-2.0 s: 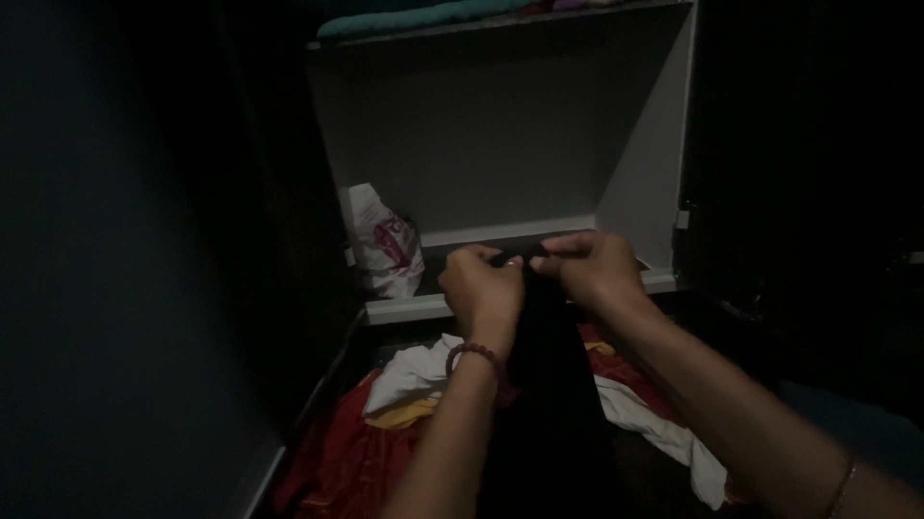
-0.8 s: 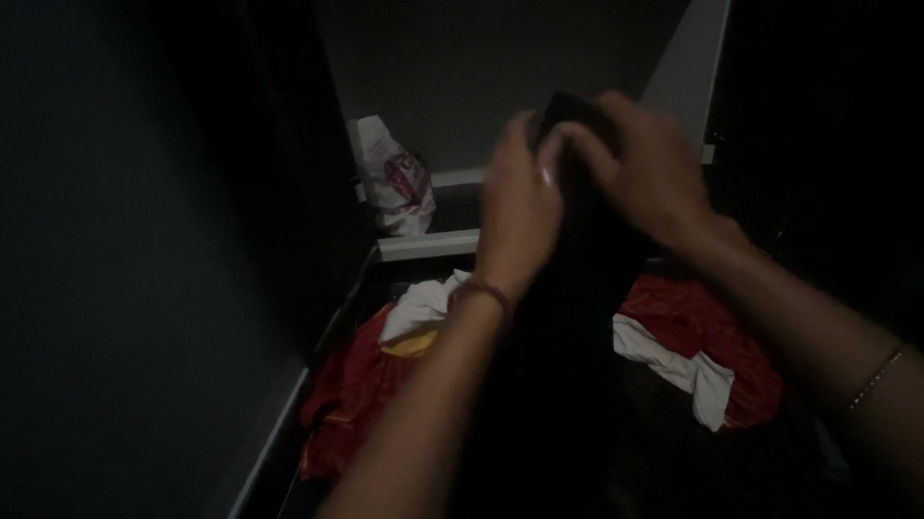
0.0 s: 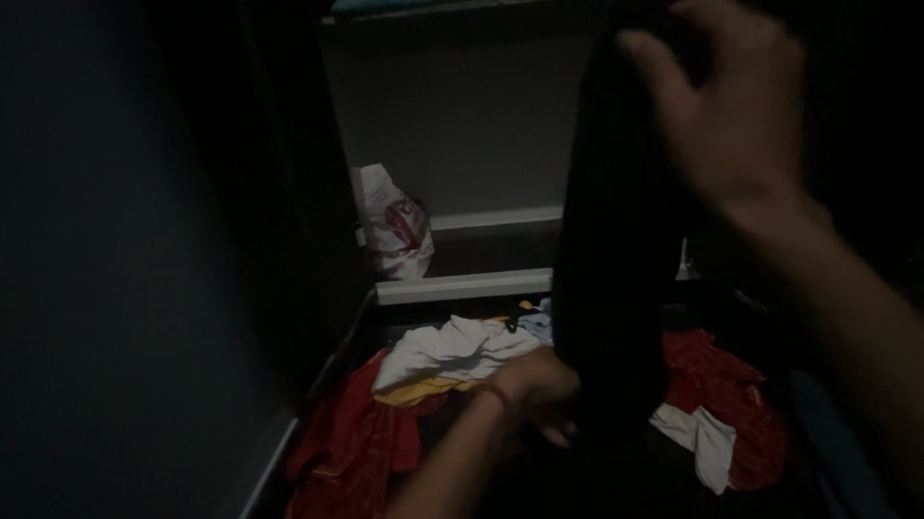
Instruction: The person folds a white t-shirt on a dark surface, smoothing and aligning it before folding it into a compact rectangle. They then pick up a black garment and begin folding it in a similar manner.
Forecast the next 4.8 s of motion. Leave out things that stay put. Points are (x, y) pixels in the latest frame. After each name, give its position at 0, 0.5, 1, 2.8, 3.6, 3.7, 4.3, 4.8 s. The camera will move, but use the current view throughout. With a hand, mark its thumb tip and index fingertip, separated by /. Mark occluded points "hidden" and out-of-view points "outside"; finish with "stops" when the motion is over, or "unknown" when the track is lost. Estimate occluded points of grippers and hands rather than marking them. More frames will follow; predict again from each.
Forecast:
black garment: (618, 252) (583, 215) (559, 239) (602, 228) (612, 324) (607, 322) (570, 331) (563, 339)
left hand: (574, 394)/(569, 382) (505, 155)/(508, 130) (506, 211)/(493, 180) (471, 291)/(479, 276) (580, 205)/(571, 201) (572, 203)/(569, 199) (518, 234)/(504, 227) (501, 271)/(480, 295)
right hand: (653, 42)/(671, 15) outside outside outside (576, 188)/(583, 184) (578, 185)/(590, 193) (626, 233)/(642, 220) (606, 271)/(622, 288)

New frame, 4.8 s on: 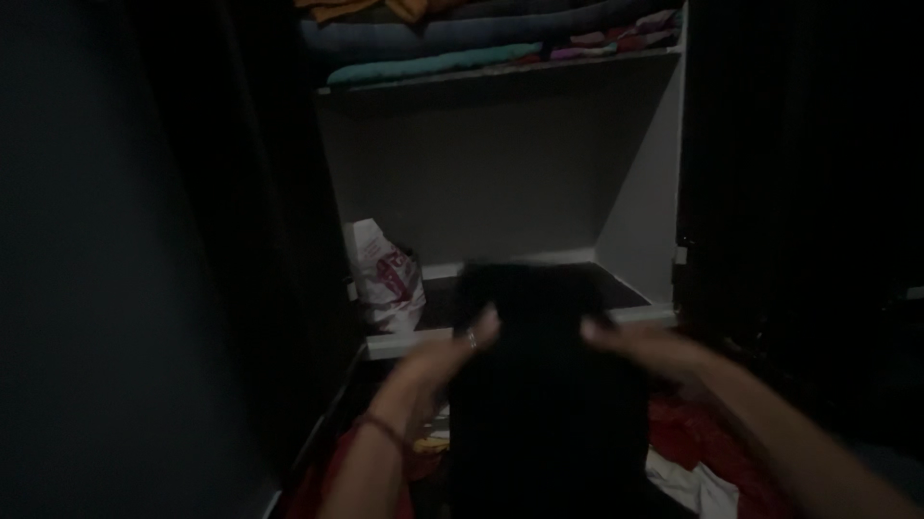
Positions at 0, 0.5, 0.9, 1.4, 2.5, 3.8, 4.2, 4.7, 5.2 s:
black garment: (549, 396) (539, 426) (533, 445) (533, 455) (526, 435) (538, 444) (533, 453) (535, 459) (552, 452)
left hand: (487, 328)/(467, 351) (469, 340)/(443, 335) (473, 392)/(475, 356) (471, 322)/(462, 311) (470, 347)/(447, 350) (462, 352)/(475, 341) (482, 366)/(474, 351) (506, 386)/(507, 353) (531, 365)/(505, 287)
right hand: (590, 328)/(608, 343) (599, 341)/(622, 326) (604, 373)/(594, 344) (599, 311)/(606, 304) (581, 359)/(615, 341) (635, 330)/(606, 339) (596, 349)/(602, 341) (590, 404)/(573, 364) (533, 377)/(542, 364)

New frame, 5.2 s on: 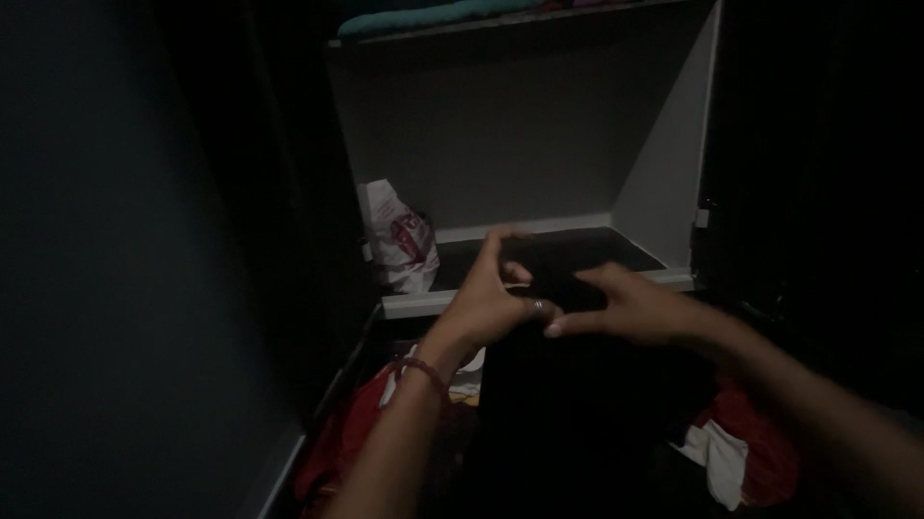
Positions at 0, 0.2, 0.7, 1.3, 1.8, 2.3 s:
black garment: (577, 401) (598, 382) (629, 306) (623, 282) (628, 201) (618, 211)
left hand: (558, 315)/(528, 238) (564, 293)/(530, 238) (564, 315)/(544, 293) (533, 334)/(507, 324) (564, 309)/(538, 280) (505, 267)/(489, 222)
right hand: (558, 328)/(565, 316) (578, 285)/(576, 282) (652, 179)/(640, 156) (698, 127)/(689, 93) (673, 11)/outside outside

